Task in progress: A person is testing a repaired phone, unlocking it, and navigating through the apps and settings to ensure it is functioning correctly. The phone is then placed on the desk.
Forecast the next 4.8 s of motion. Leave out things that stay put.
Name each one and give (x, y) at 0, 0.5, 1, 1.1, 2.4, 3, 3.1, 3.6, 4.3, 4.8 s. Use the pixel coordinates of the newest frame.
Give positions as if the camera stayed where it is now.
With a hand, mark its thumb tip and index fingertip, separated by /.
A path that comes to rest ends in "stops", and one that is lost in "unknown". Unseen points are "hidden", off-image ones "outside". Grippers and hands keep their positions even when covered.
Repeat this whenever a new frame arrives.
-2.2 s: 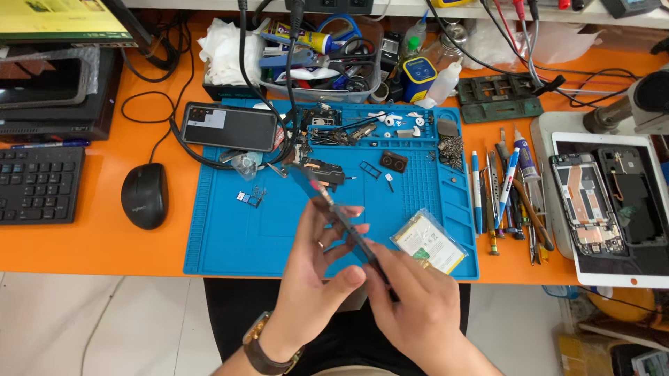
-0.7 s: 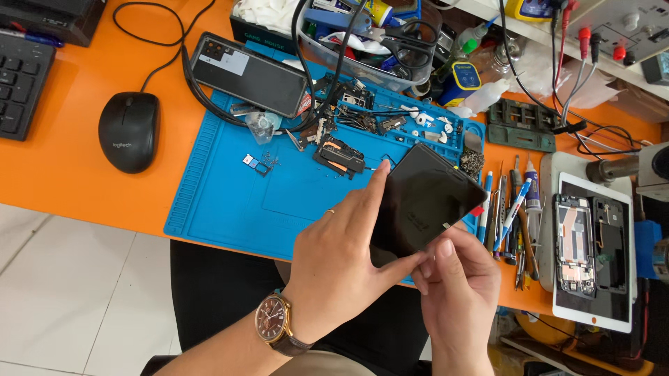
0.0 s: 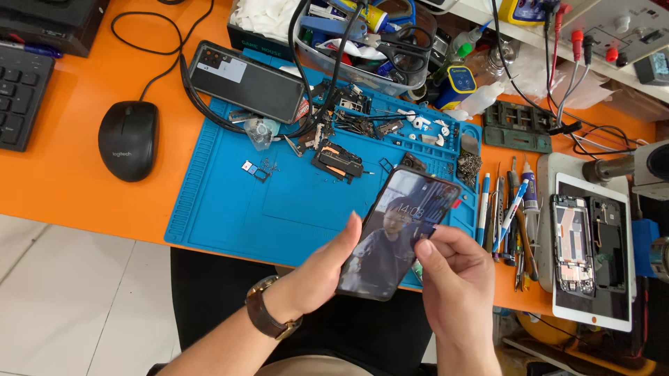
black smartphone with red film tab: (396, 234) (384, 222) (362, 237) (351, 237) (356, 239) (345, 236) (345, 236) (209, 186) outside outside
left hand: (357, 251)/(359, 212) (344, 209)/(399, 221) (319, 224)/(400, 253) (308, 222)/(390, 230) (317, 227)/(375, 235) (294, 223)/(371, 234) (291, 222)/(369, 221) (139, 181)/(253, 165) outside outside
right hand: (424, 253)/(430, 234) (388, 280)/(438, 219) (412, 271)/(410, 234) (396, 275)/(398, 236) (375, 301)/(376, 241) (369, 285)/(381, 236) (369, 284)/(379, 236) (326, 239)/(337, 196) (94, 175)/(109, 128) outside

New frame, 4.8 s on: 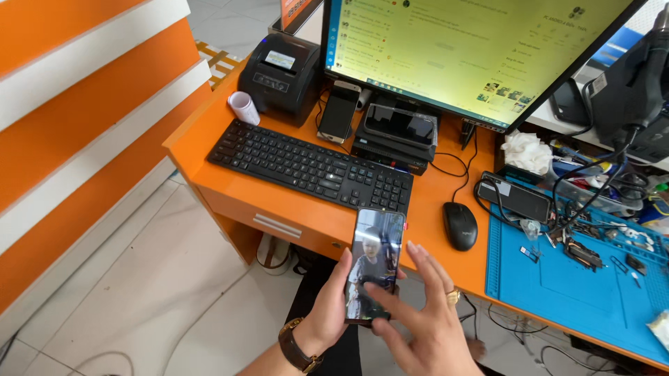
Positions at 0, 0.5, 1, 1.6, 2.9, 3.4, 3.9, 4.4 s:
black smartphone with red film tab: (374, 265) (347, 224) (342, 201) (341, 189) (335, 189) stops
left hand: (346, 253)/(397, 261) (320, 214)/(370, 223) (316, 193)/(360, 202) (316, 183)/(359, 193) (309, 182)/(355, 187) (309, 181)/(353, 185) (311, 180)/(353, 185) (311, 177)/(344, 175)
right hand: (376, 321)/(368, 293) (457, 224)/(470, 206) (440, 233)/(459, 216) (444, 227)/(461, 212) (443, 226)/(463, 206) (443, 226)/(462, 208) (445, 223)/(460, 204) (443, 221)/(460, 203)

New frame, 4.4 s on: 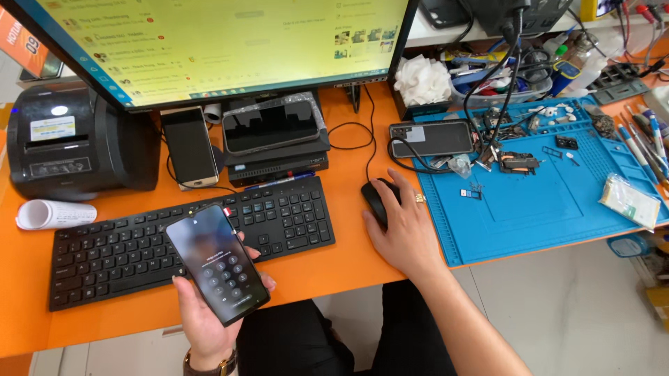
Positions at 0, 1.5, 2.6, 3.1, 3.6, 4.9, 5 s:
black smartphone with red film tab: (216, 264) (229, 261) (235, 261) (235, 260) (227, 263) (235, 263) (236, 263)
left hand: (176, 283)/(226, 240) (195, 275)/(257, 247) (202, 277)/(263, 248) (202, 274)/(264, 248) (193, 281)/(247, 243) (204, 277)/(265, 251) (205, 278)/(263, 249)

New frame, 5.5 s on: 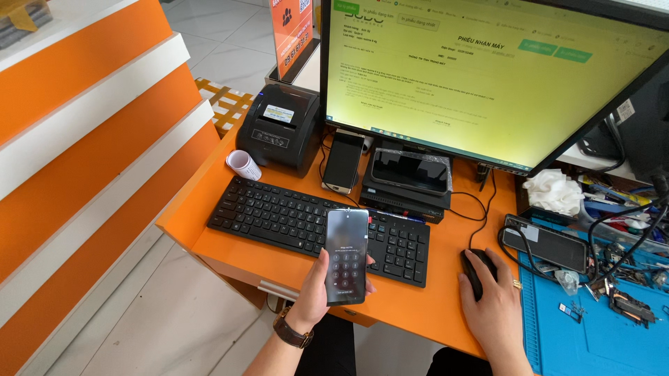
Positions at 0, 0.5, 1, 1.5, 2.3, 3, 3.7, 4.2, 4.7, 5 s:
black smartphone with red film tab: (346, 257) (347, 257) (347, 258) (347, 257) (351, 268) (398, 344) (355, 266) (362, 269) stops
left hand: (324, 255)/(368, 261) (324, 254)/(373, 268) (324, 256)/(374, 269) (326, 254)/(373, 268) (322, 255)/(378, 261) (367, 312)/(432, 339) (331, 261)/(375, 265) (338, 261)/(384, 280) (338, 262)/(383, 277) (338, 262)/(381, 274)
right hand: (463, 282)/(469, 257) (462, 282)/(465, 258) (465, 283)/(484, 264) (464, 284)/(469, 259) (439, 308)/(436, 294) (443, 350)/(431, 353) (477, 285)/(490, 267) (464, 285)/(479, 261) (470, 284)/(485, 264) (468, 284)/(484, 264)

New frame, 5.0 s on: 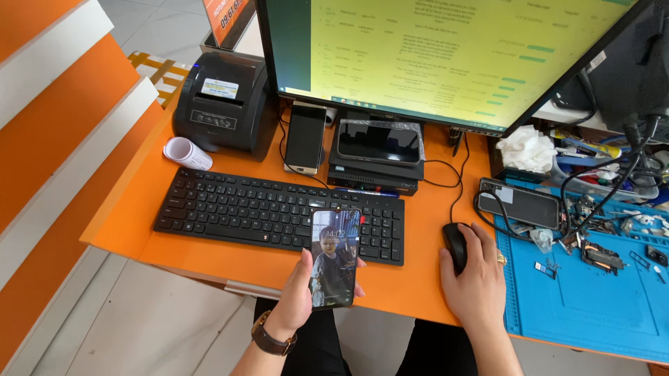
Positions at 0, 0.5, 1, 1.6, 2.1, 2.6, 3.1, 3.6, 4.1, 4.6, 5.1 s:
black smartphone with red film tab: (334, 259) (334, 260) (334, 260) (333, 260) (333, 260) (324, 259) (324, 260) (326, 259) (325, 259) (366, 263) (360, 265)
left hand: (307, 255)/(356, 259) (307, 256)/(359, 269) (307, 255)/(358, 264) (307, 257)/(353, 259) (308, 255)/(351, 253) (299, 256)/(341, 251) (300, 255)/(343, 254) (300, 254)/(349, 263) (301, 256)/(346, 258) (340, 258)/(394, 274) (335, 260)/(380, 266)

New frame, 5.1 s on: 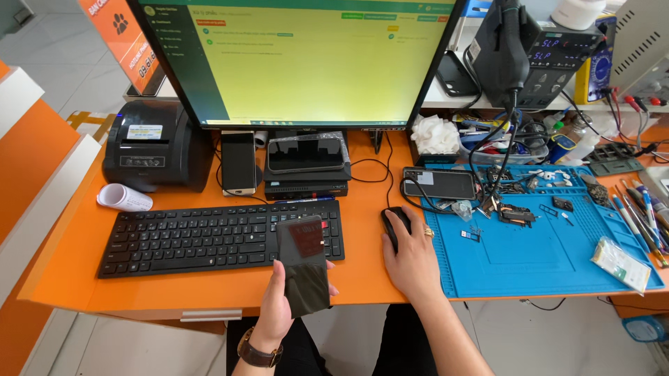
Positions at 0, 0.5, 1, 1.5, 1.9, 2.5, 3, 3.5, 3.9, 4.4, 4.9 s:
left hand: (276, 265)/(324, 263) (275, 266)/(321, 260) (274, 266)/(321, 262) (274, 267)/(320, 261) (274, 268)/(320, 262) (275, 267)/(323, 268) (278, 267)/(335, 274) stops

